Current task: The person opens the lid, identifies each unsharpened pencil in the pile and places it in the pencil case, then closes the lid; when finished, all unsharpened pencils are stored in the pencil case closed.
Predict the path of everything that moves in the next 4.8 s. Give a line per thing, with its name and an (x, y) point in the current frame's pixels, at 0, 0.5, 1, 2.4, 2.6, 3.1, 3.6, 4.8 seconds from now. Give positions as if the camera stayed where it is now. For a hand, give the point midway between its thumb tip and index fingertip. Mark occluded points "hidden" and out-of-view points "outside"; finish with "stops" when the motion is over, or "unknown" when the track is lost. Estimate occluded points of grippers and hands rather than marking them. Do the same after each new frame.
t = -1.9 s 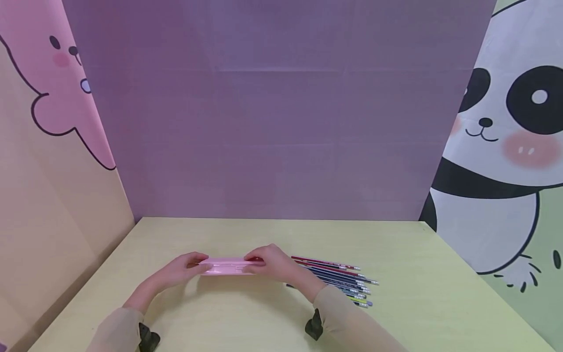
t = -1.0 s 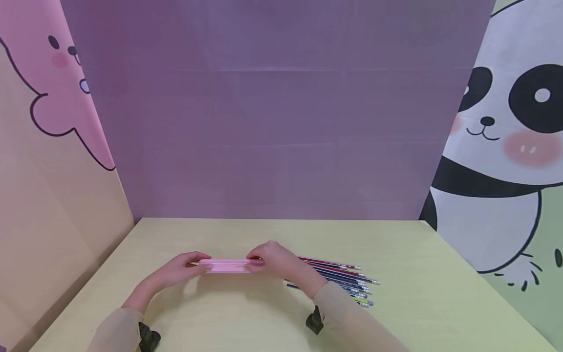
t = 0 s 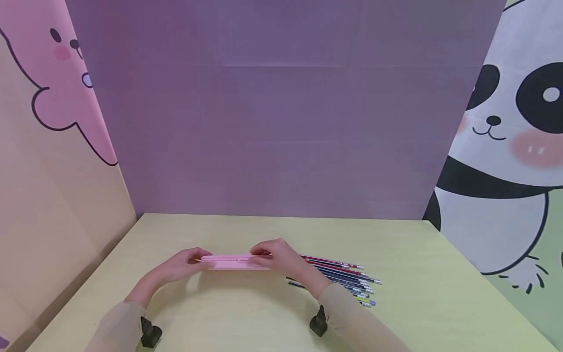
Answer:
left hand: (226, 256) (226, 258) (226, 259) (225, 261) (224, 261) (224, 262) (227, 272) (223, 273)
right hand: (263, 255) (263, 257) (262, 258) (273, 244) (279, 243) (289, 247) (290, 256) (288, 261)

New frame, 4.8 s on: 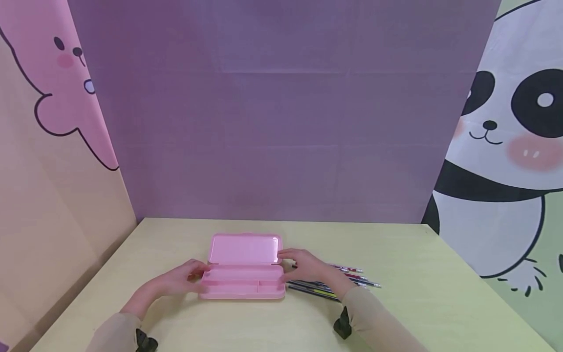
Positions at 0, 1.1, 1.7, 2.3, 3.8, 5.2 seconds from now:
left hand: (223, 275) (225, 264) stops
right hand: (288, 263) (288, 268) (287, 267) (288, 265) (334, 248) (346, 258)

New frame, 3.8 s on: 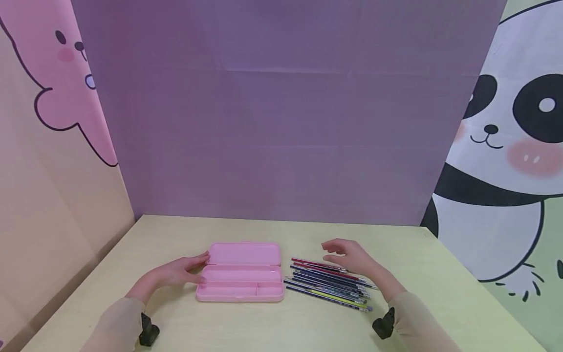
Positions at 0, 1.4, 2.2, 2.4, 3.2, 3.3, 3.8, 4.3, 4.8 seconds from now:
red unsharpened pencil: (325, 265) (325, 265) (326, 265) (325, 264) (326, 260) (326, 259) (324, 256) (316, 254) (305, 256)
right hand: (332, 249) (344, 259) (345, 264) (345, 265) (346, 260) (346, 260) (345, 258) (339, 255) (328, 256)

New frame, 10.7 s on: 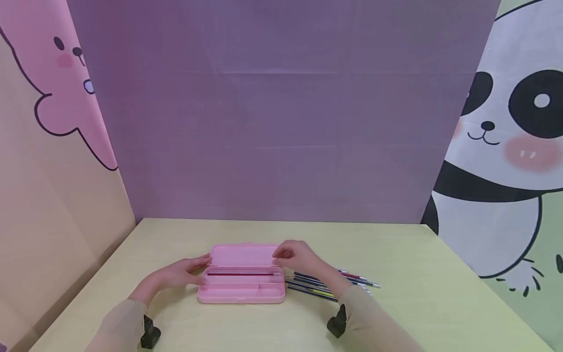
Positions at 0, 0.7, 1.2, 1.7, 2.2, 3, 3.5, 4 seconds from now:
right hand: (284, 257) (310, 255) (323, 257) (336, 260) (345, 264) (353, 269) stops

